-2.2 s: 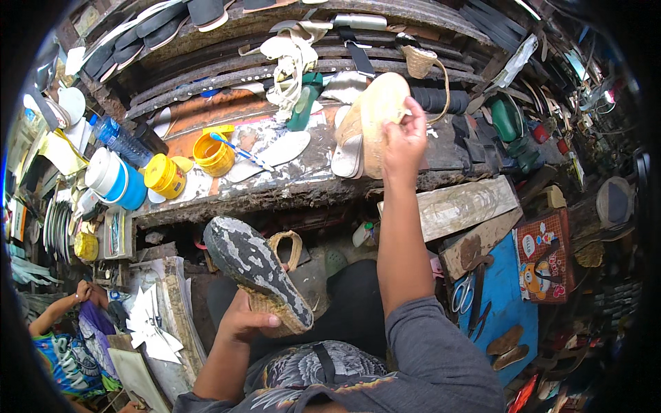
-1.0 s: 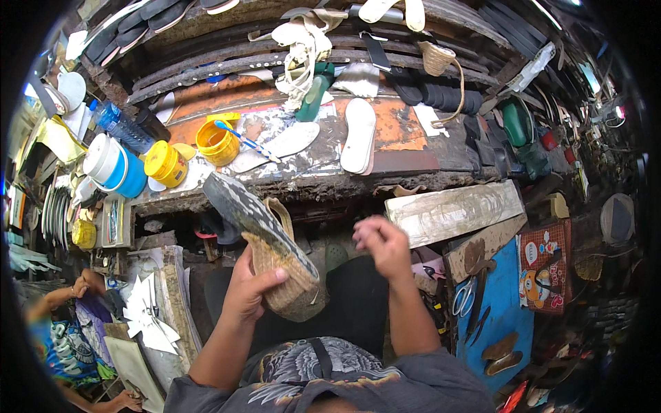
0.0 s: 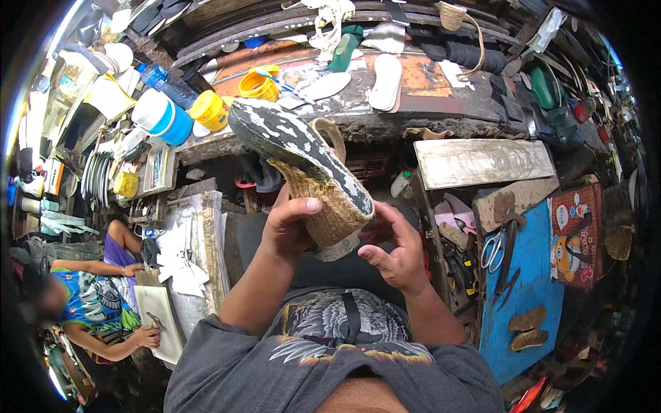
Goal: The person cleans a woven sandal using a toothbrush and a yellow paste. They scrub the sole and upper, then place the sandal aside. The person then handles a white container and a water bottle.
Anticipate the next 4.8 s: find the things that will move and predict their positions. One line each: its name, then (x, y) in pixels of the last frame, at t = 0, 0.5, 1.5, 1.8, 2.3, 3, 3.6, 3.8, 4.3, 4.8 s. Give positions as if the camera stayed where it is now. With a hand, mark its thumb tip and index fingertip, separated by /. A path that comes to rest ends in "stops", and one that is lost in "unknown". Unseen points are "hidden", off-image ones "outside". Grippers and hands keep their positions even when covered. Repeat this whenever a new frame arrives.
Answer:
woven wedge sandal with black sole: (306, 170) (339, 167) (388, 142) (440, 127) (513, 61) outside outside outside stops
left hand: (312, 204)/(330, 156) (357, 191)/(345, 170) (366, 195)/(373, 172) (323, 226)/(324, 238) (273, 227)/(261, 212) (281, 231)/(269, 215) (286, 229)/(275, 212) (286, 230)/(274, 213) (280, 230)/(268, 217) (231, 97)/(231, 94)
right hand: (357, 250)/(372, 203) (346, 247)/(378, 197) (384, 206)/(425, 169) (440, 183)/(464, 158) (520, 102)/(535, 94) (547, 10)/(544, 14) outside outside (400, 193)/(401, 186) (358, 222)/(362, 208)

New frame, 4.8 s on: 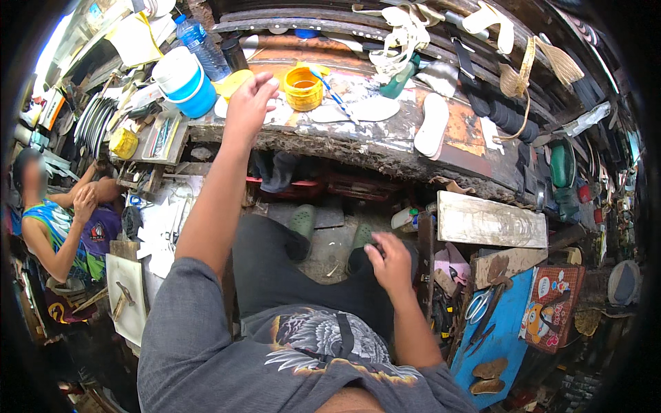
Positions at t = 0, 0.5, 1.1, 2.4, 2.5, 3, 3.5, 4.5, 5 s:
blue toothbrush: (334, 95) (328, 89) (353, 77) (364, 179) (355, 185) (384, 193) (399, 248) (401, 231) (386, 227)
left hand: (274, 81)/(272, 77) (297, 52)/(290, 54) (297, 52)/(297, 49) (322, 66)/(310, 47) (327, 74)/(315, 56) (316, 74)/(312, 55) (310, 71)/(310, 57) (298, 67)/(305, 57) (307, 68)/(302, 51)
right hand: (366, 248)/(373, 235) (330, 114)/(341, 99) (346, 99)/(353, 95) (354, 205)/(358, 199) (349, 211)/(353, 205) (378, 218)/(381, 215) (397, 251)/(395, 250) (400, 242)/(401, 240) (391, 237)/(391, 237)

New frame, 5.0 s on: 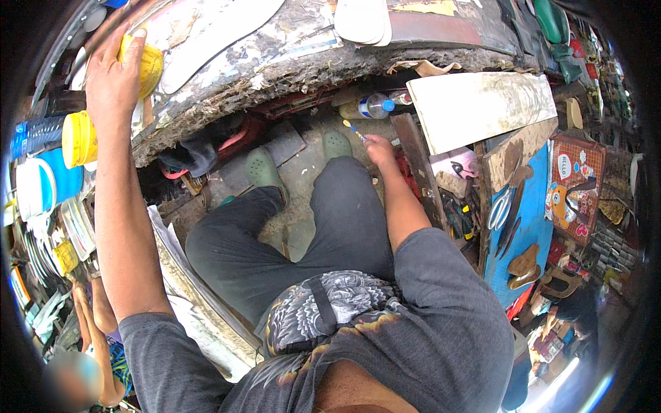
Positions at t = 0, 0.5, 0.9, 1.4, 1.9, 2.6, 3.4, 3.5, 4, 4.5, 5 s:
blue toothbrush: (356, 131) (392, 132) (367, 126) (367, 121) hidden hidden hidden hidden hidden hidden hidden
yellow tub lid: (131, 56) (133, 55) (132, 56) (130, 56) (130, 57) (138, 49) (109, 83) stops
blue and white jug: (56, 180) (56, 180) (56, 180) (56, 180) (56, 180) (56, 180) (56, 180) (56, 180) (56, 180) (56, 180) (67, 172)
left hand: (135, 40)/(120, 27) (138, 40)/(122, 29) (137, 39)/(121, 27) (137, 38)/(119, 27) (140, 37)/(121, 24) (162, 40)/(130, 30) (363, 266)/(340, 219) (347, 265)/(328, 212) (289, 344)/(302, 261) (34, 187)/(21, 205) (36, 167)/(22, 188)
right hand: (366, 140)/(367, 138) (388, 143)/(388, 142) (374, 138)/(373, 134) (363, 127)/(364, 123) (373, 127)/(376, 122) (376, 140)/(373, 139) (379, 155)/(292, 137) (439, 207)/(322, 145) (306, 214)/(299, 176) (337, 212)/(340, 193) (335, 210)/(339, 191)

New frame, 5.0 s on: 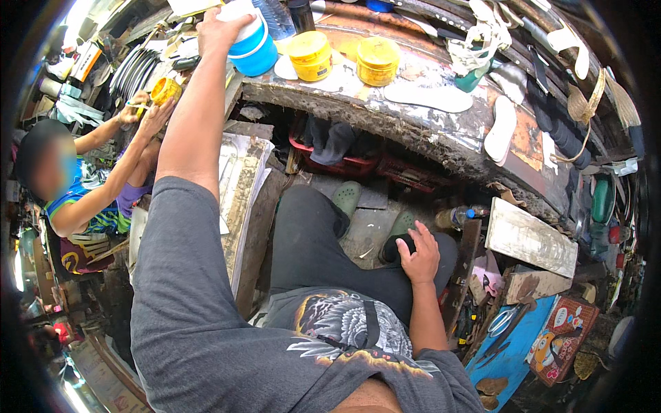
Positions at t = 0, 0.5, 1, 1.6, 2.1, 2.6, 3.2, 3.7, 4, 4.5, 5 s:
blue and white jug: (251, 50) (245, 46) (255, 93) (309, 171) (385, 216) (399, 213) (385, 202) (379, 210) (385, 212) (385, 212) (391, 208)
white jug lid: (236, 20) (223, 18) (216, 64) (272, 145) (390, 206) (415, 202) (377, 186) (369, 202) (389, 209) (393, 207) (374, 168)
left hand: (248, 17)/(214, 11) (237, 13)/(203, 5) (239, 76)/(199, 49) (292, 175)/(255, 112) (387, 254)/(403, 172) (427, 226)/(449, 190) (399, 153)/(367, 142) (390, 179)/(361, 160) (375, 239)/(420, 202) (368, 233)/(429, 213) (387, 183)/(380, 137)
right hand: (399, 242)/(411, 231) (397, 242)/(409, 232) (397, 241)/(409, 230) (395, 239)/(406, 229) (435, 212)/(391, 190) (434, 204)/(409, 183) (425, 206)/(407, 189) (417, 209)/(398, 195) (417, 209)/(398, 196) (421, 210)/(397, 196) (430, 214)/(407, 195)

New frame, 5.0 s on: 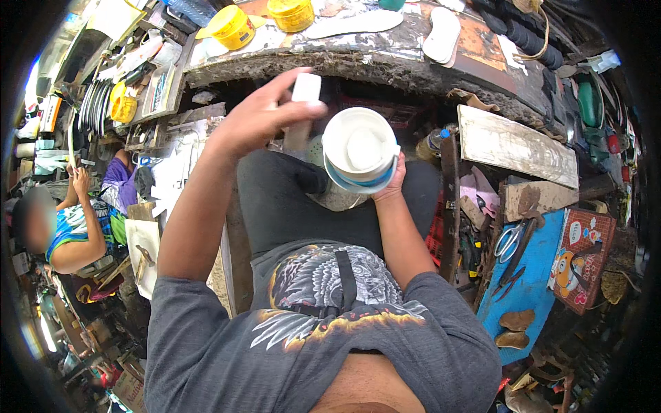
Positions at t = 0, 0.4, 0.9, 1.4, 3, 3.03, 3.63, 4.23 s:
blue and white jug: (360, 151) (368, 168) (369, 167) (377, 173) (374, 177) (373, 173) (375, 167) (391, 174)
white jug lid: (304, 106) (268, 157) (279, 141) (358, 144) (335, 172) (331, 165) (342, 153) (377, 155)
left hand: (313, 114)/(306, 77) (261, 143)/(274, 134) (276, 129)/(281, 108) (380, 182)/(371, 111) (357, 164)/(362, 131) (353, 154)/(354, 121) (364, 165)/(342, 121) (403, 183)/(395, 133)
right hand: (397, 145)/(369, 132) (397, 149)/(363, 138) (397, 147)/(361, 136) (400, 147)/(366, 128) (398, 152)/(369, 138) (397, 151)/(369, 139) (397, 151)/(371, 137) (410, 154)/(381, 135)

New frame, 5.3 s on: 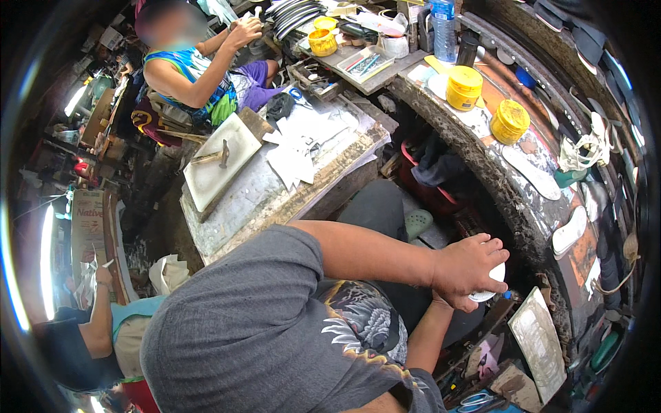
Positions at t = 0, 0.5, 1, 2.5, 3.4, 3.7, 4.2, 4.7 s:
blue and white jug: (478, 288) (474, 284) (460, 291) (422, 98) (413, 52) stops
white jug lid: (486, 277) (480, 272) (468, 281) (422, 58) (416, 25) stops
clear blue water bottle: (444, 30) (444, 30) (444, 30) (444, 30) (444, 30) (444, 30) (447, 29) (460, 13)
left hand: (469, 307)/(505, 289) (459, 301)/(501, 286) (448, 310)/(491, 291) (437, 79)/(428, 37) (429, 26)/(413, 3) (437, 28)/(422, 11) (471, 15)/(463, 5) outside
right hand: (480, 274)/(470, 249) (481, 271)/(470, 246) (478, 276)/(466, 251) (476, 300)/(475, 296) (483, 299)/(477, 294) (484, 297)/(477, 293) (485, 299)/(477, 293) (485, 292)/(480, 286)

